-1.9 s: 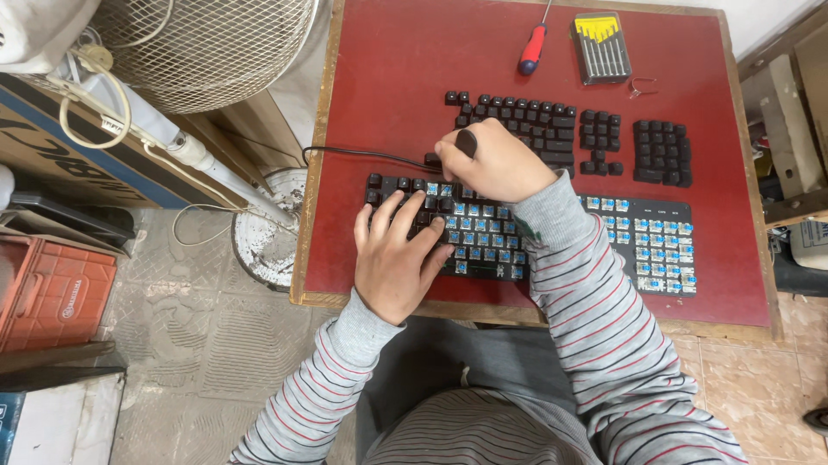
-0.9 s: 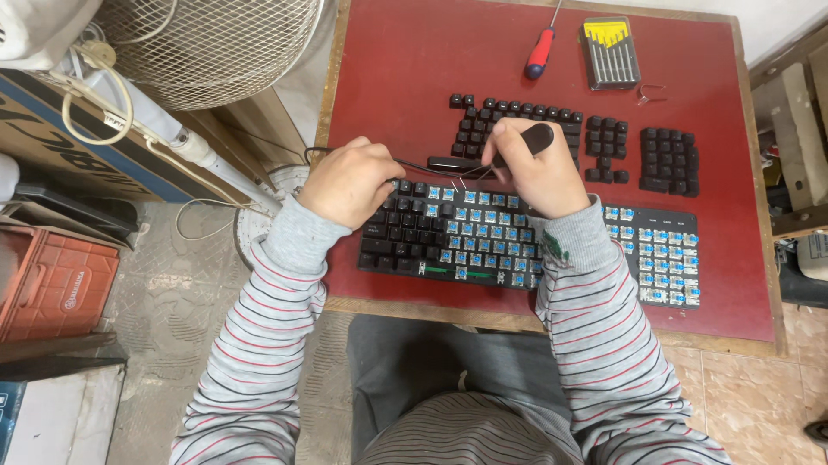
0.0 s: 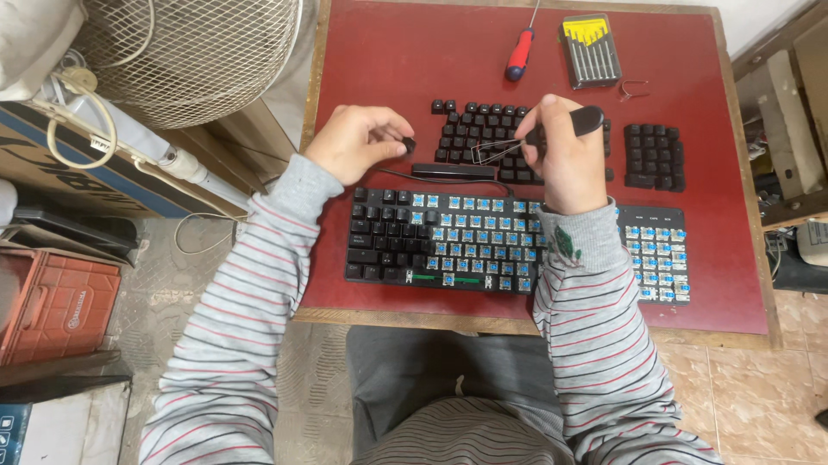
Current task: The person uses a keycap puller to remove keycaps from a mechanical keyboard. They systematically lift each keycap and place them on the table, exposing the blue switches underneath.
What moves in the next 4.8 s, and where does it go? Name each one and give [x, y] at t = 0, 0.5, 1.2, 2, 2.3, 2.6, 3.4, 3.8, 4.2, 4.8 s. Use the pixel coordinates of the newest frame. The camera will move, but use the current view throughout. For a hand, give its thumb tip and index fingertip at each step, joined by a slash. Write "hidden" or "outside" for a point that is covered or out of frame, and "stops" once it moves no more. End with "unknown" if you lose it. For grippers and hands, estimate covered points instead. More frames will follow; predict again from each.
wire keycap puller with black handle: [537, 136] [535, 140] [521, 148] [520, 149] [518, 153] [471, 183] [441, 191] [451, 182] [465, 178] [490, 188]
black keycap: [409, 145] [411, 124] [419, 115] [425, 116] stops
black keycap: [431, 217] [431, 217] [431, 217] [431, 217] [431, 217] [431, 217] hidden hidden [442, 214] [447, 226]
left hand: [405, 152]/[412, 134] [414, 109]/[415, 98] [421, 125]/[422, 114] [421, 127]/[419, 109] [413, 119]/[417, 97] [418, 214]/[413, 209] [446, 272]/[426, 238] [448, 270]/[426, 237] [446, 270]/[427, 238] [465, 237]/[453, 210]
right hand: [545, 98]/[515, 129] [540, 102]/[512, 135] [526, 111]/[499, 146] [522, 112]/[497, 149] [511, 120]/[496, 159] [451, 148]/[460, 196] [435, 169]/[446, 204] [444, 161]/[447, 197] [458, 153]/[454, 193] [479, 160]/[467, 199]

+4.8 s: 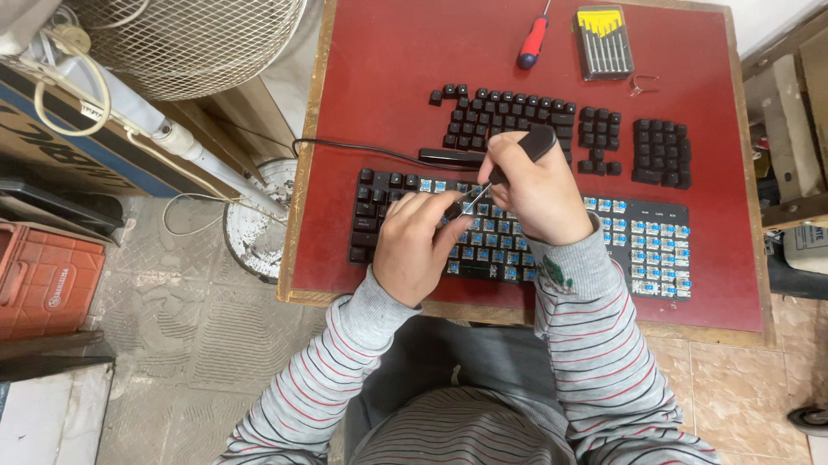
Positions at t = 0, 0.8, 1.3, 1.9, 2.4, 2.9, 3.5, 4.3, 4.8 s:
wire keycap puller with black handle: [502, 171] [577, 150] [584, 154] [581, 158] [582, 159] [582, 160] [586, 160] [557, 168] [482, 240]
black keycap: [454, 209] [412, 115] hidden hidden hidden hidden [450, 101] stops
left hand: [472, 221]/[461, 192] [415, 121]/[424, 97] [423, 116]/[423, 110] [432, 114]/[432, 115] [438, 110]/[435, 112] [442, 109]/[437, 108] [422, 108]/[426, 94] [401, 123]/[407, 104] [389, 278]/[411, 271]
right hand: [492, 141]/[478, 180] [590, 118]/[557, 142] [600, 123]/[564, 145] [594, 127]/[562, 150] [594, 127]/[562, 151] [595, 128]/[562, 152] [599, 127]/[566, 150] [556, 140]/[537, 161] [469, 220]/[457, 240]

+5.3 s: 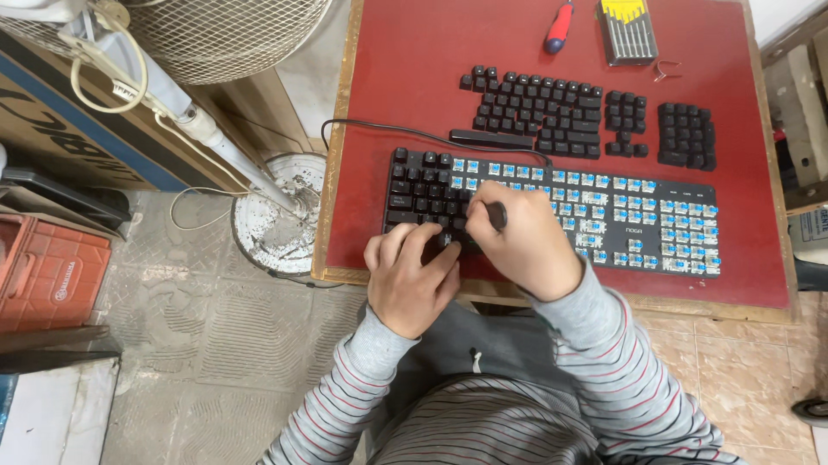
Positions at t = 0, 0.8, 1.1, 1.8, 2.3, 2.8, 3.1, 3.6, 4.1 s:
wire keycap puller with black handle: [490, 218] [486, 185] [495, 182] [536, 212] [586, 201] [628, 185] stops
black keycap: [458, 223] [458, 223] [460, 224] [470, 229] [478, 232] [449, 108] [434, 102] [445, 118] [457, 126]
left hand: [453, 259]/[457, 247] [482, 261]/[459, 239] [485, 261]/[460, 241] [496, 252]/[486, 228] [503, 241]/[495, 216] [448, 121]/[455, 91] [435, 109]/[436, 94] [444, 121]/[438, 117] [460, 117]/[455, 123]
right hand: [478, 202]/[475, 219] [467, 182]/[485, 206] [485, 178]/[490, 205] [532, 196]/[515, 220] [597, 181]/[572, 196] [640, 166]/[614, 178] stops

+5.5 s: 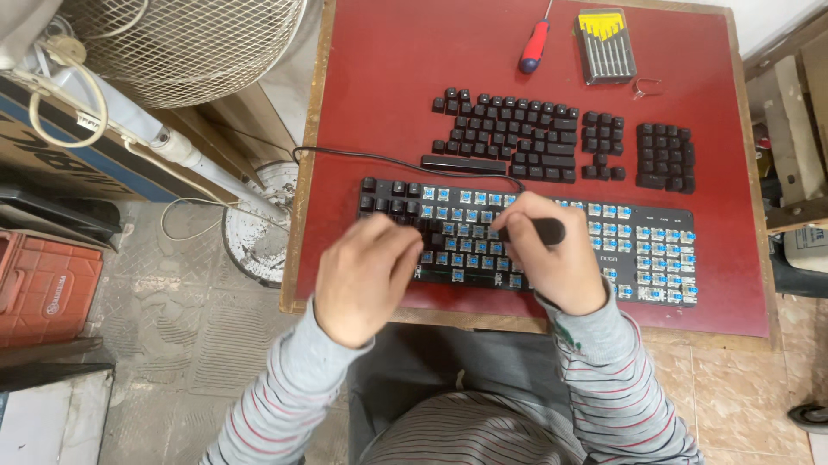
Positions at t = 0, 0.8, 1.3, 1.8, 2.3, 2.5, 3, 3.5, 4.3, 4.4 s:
wire keycap puller with black handle: [520, 232] [471, 218] [460, 204] [471, 208] [484, 202] [493, 201] [508, 214] [532, 216] [582, 203] [581, 201]
black keycap: [436, 242] [436, 242] [433, 242] [435, 242] [442, 234] [449, 233] [451, 241] [452, 249] hidden hidden
left hand: [415, 243]/[419, 245] [462, 304]/[438, 256] [462, 298]/[436, 254] [465, 297]/[436, 253] [454, 287]/[435, 256] [456, 281]/[435, 245] [482, 272]/[446, 217] [465, 260]/[461, 238] [423, 129]/[426, 114] [423, 127]/[426, 113]
right hand: [513, 216]/[492, 230] [456, 208]/[458, 228] [448, 196]/[456, 224] [461, 195]/[462, 224] [477, 187]/[478, 216] [489, 185]/[486, 213] [508, 195]/[498, 222] [533, 195]/[512, 216] [581, 186]/[559, 197] [579, 186]/[557, 198]

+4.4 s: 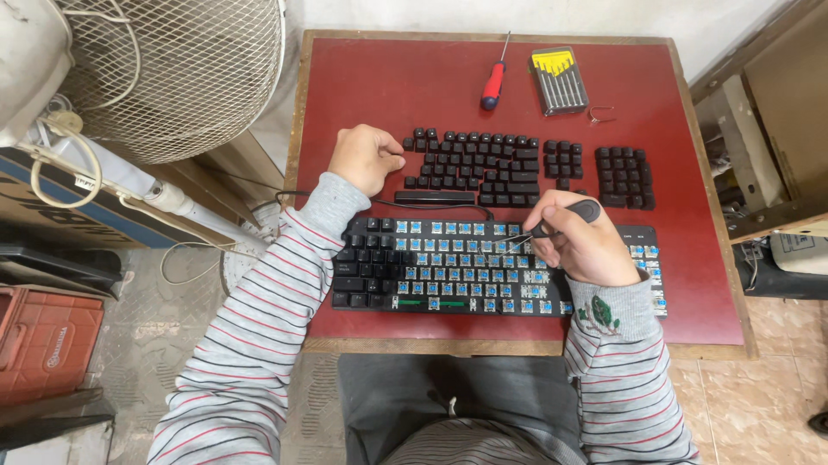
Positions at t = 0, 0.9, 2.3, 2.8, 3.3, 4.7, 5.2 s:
wire keycap puller with black handle: [546, 226] [551, 229] [534, 228] [455, 247] [426, 224] [472, 218] [485, 221]
black keycap: hidden [400, 165] [416, 170] stops
black keycap: [408, 257] [408, 257] [408, 257] [408, 257] [408, 257] [428, 255] [439, 262]
left hand: [401, 164]/[402, 151] [400, 164]/[405, 157] [389, 152]/[396, 149] [413, 317]/[406, 289] [450, 310]/[413, 274] [432, 268]/[421, 251] [432, 265]/[437, 255]
right hand: [543, 212]/[524, 225] [546, 215]/[528, 227] [531, 215]/[512, 228] [446, 232]/[437, 250] [417, 217]/[421, 239] [433, 232]/[417, 236] [439, 258]/[437, 253]

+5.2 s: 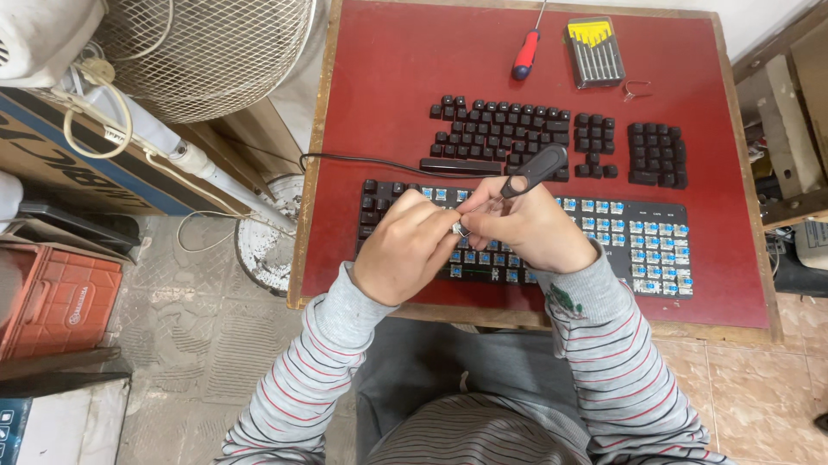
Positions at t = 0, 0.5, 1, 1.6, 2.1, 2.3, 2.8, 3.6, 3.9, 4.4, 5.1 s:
wire keycap puller with black handle: [512, 189] [534, 190] [560, 181] [567, 176] [567, 173] [552, 178] [544, 171] [572, 158] [615, 147] stops
black keycap: [463, 227] [475, 217] [499, 201] [502, 196] [500, 193] [489, 199] [478, 190] [423, 121] [412, 100] [417, 126] [435, 126]
blue keyboard switch: [457, 229] [439, 223] [432, 219] hidden hidden hidden hidden [433, 226] stops
left hand: [456, 231]/[461, 221] [434, 228]/[445, 217] [429, 223]/[432, 214] [424, 227]/[432, 227] [430, 218]/[424, 226] [436, 220]/[433, 210] [478, 198]/[486, 166] [422, 131]/[426, 108] [415, 108]/[421, 89] [415, 131]/[423, 118] [425, 126]/[431, 114]
right hand: [462, 224]/[461, 220] [478, 213]/[476, 212] [502, 198]/[498, 194] [505, 192]/[502, 188] [502, 191]/[498, 185] [494, 195]/[488, 190] [488, 178]/[478, 178] [540, 159]/[519, 160] [574, 152]/[559, 155] [570, 153]/[558, 155] [577, 156]/[562, 161]

